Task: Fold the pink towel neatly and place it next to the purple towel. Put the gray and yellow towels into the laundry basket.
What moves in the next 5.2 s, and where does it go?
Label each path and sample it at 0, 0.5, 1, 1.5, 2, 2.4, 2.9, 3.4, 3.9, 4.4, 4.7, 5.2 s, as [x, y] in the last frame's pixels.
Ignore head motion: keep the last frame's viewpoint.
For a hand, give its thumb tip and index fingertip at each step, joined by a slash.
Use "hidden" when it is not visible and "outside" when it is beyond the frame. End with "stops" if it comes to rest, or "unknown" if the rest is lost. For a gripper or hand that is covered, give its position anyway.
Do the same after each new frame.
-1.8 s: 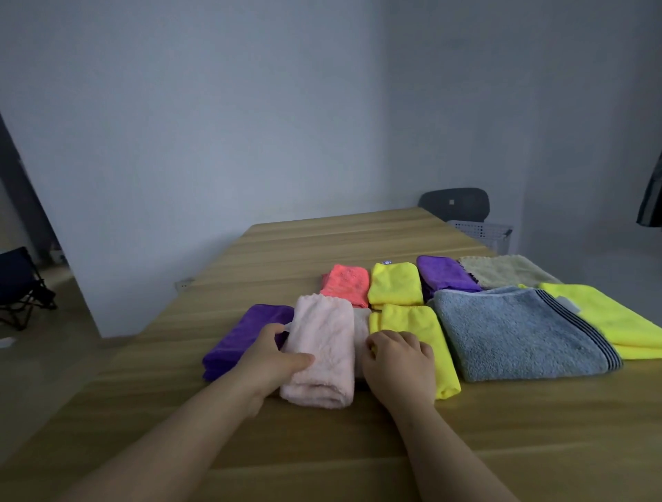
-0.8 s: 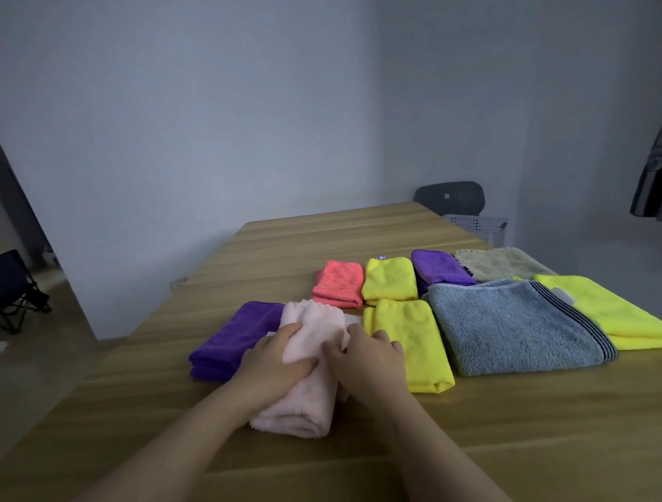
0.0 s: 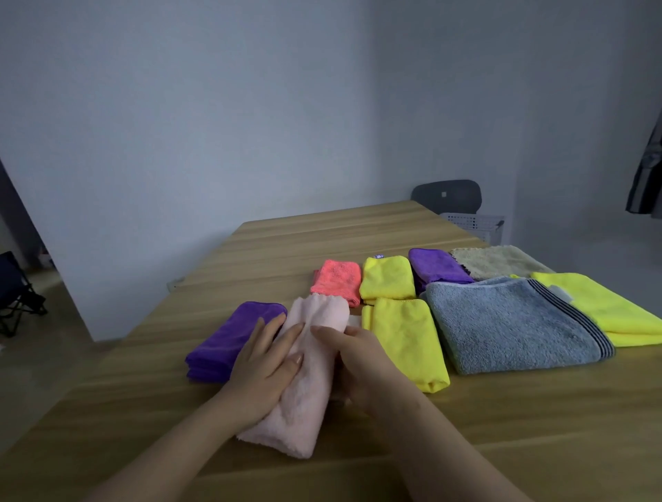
light pink towel: [301, 373] [326, 339] [274, 265] [297, 282] [288, 279] stops
left hand: [298, 347]/[300, 313] [320, 322]/[320, 280] [259, 253]/[267, 238] [290, 273]/[293, 264] [321, 323]/[333, 308] [327, 338]/[325, 313] [318, 341]/[312, 320] [347, 434]/[337, 394] [377, 443]/[365, 396] [374, 472]/[361, 448] [384, 426]/[357, 418] [489, 362]/[483, 328]
right hand: [307, 327]/[309, 331] [347, 289]/[340, 278] [366, 310]/[366, 299] [357, 318]/[358, 308] [355, 320]/[354, 312] [363, 366]/[373, 367] [358, 341]/[373, 325] [436, 437]/[434, 426] [422, 481]/[423, 417] [432, 486]/[446, 472] [421, 501]/[436, 480] [562, 376]/[562, 389]

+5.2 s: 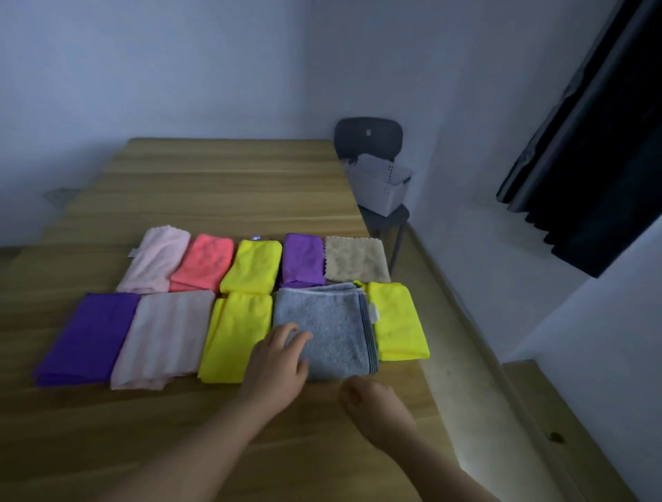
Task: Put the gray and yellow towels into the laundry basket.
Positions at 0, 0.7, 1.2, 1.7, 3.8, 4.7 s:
gray towel with dark border: [326, 331] [326, 331] [353, 331] [358, 330] hidden [376, 146]
yellow towel with white tag: [397, 321] [403, 318] [419, 334] [428, 339] [471, 194] [400, 178]
left hand: [305, 370]/[311, 341] [351, 328]/[339, 300] [331, 319]/[295, 313] [344, 321]/[335, 323] unknown
right hand: [342, 389]/[343, 393] [415, 322]/[427, 309] [417, 345]/[426, 341] [426, 332]/[435, 338] [474, 188]/[472, 188] [401, 169]/[404, 178]

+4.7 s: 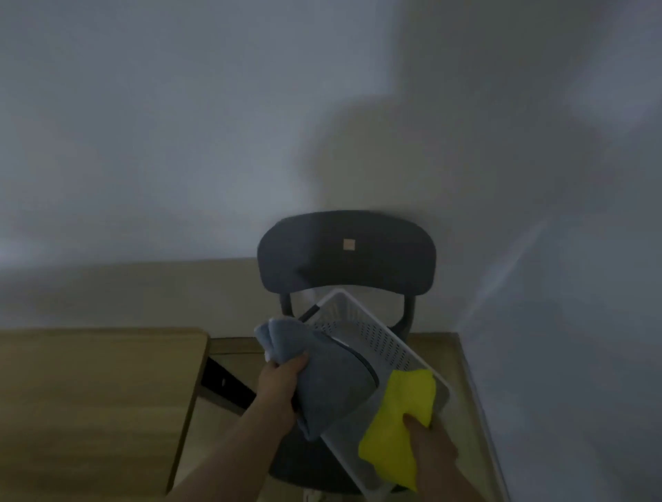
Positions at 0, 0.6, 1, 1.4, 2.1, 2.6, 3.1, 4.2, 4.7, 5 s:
gray towel with dark border: [323, 375] [319, 372] [326, 350] [331, 366] [339, 390] [326, 358] [332, 363] [337, 373] [323, 372] [323, 372]
yellow towel with white tag: [399, 426] [399, 378] [402, 374] [401, 371] [394, 358] [389, 353] [373, 372] [383, 367] [370, 366] [370, 366]
white laundry basket: [360, 391] [350, 369] [350, 369] [345, 373] [343, 373] [338, 369] [345, 367] stops
left hand: [306, 345]/[300, 358] [310, 364]/[306, 360] [326, 364]/[324, 367] unknown
right hand: [402, 412]/[415, 417] [410, 373]/[410, 380] [411, 367]/[411, 365] [410, 362]/[411, 364] [412, 352]/[411, 346] [398, 358]/[403, 350] [380, 375]/[388, 366] [363, 399]/[374, 367] [364, 358]/[369, 353] [365, 375]/[362, 381]

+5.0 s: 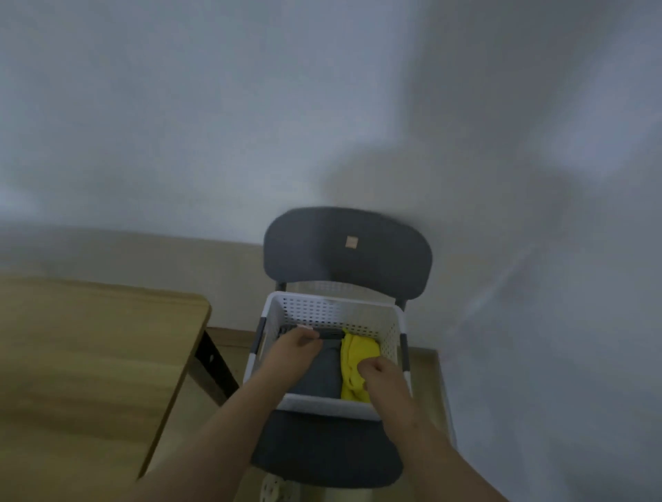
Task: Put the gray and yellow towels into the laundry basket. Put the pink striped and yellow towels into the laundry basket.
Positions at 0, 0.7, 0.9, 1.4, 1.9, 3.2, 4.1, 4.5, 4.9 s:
left hand: [318, 341]/[319, 341] outside unknown
right hand: [360, 366]/[357, 371] outside unknown

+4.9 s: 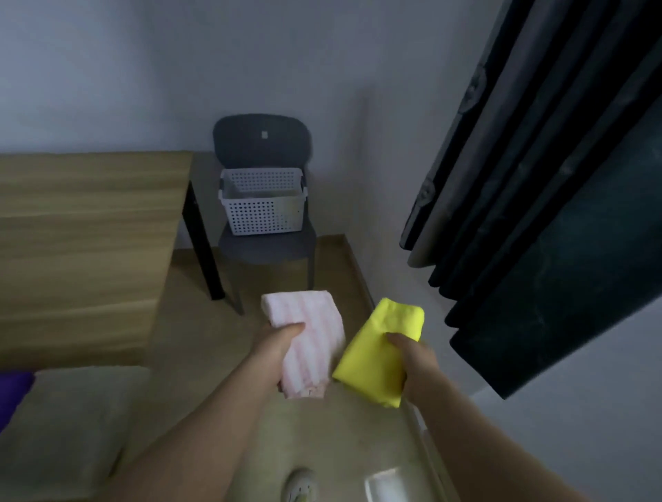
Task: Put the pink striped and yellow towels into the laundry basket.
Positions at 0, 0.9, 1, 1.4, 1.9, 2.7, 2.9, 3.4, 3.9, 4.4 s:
pink striped towel: [262, 371] [257, 169] [249, 163] [239, 163] [254, 184] [250, 204] [250, 204] [249, 199] [250, 204] [250, 207]
yellow towel: [380, 352] [308, 168] [302, 164] [283, 164] [286, 184] [282, 210] [282, 212] [281, 203] [281, 207] [281, 210]
right hand: [385, 333]/[396, 337] [311, 156]/[321, 165] [305, 153]/[315, 162] [284, 154]/[296, 164] [284, 175]/[292, 182] [282, 204]/[286, 208] [284, 206]/[290, 209] [278, 206]/[269, 201] [274, 214]/[271, 196] [277, 219]/[267, 203]

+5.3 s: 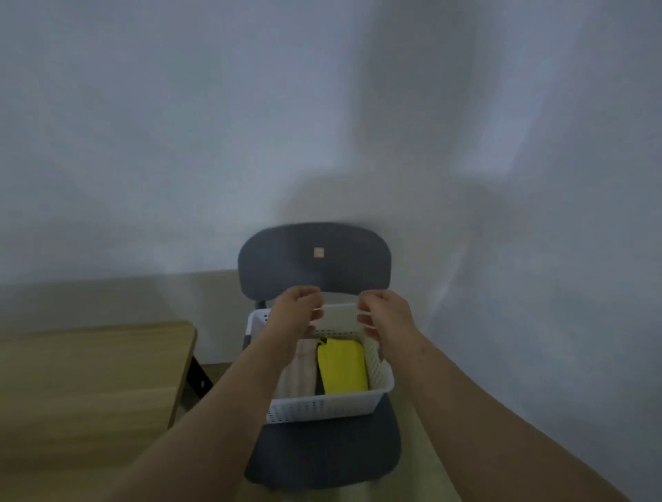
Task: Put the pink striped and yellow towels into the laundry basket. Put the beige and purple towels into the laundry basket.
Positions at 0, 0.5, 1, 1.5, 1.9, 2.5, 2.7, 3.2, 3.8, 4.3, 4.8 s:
left hand: [319, 296]/[322, 293] outside unknown
right hand: [360, 295]/[358, 298] outside unknown

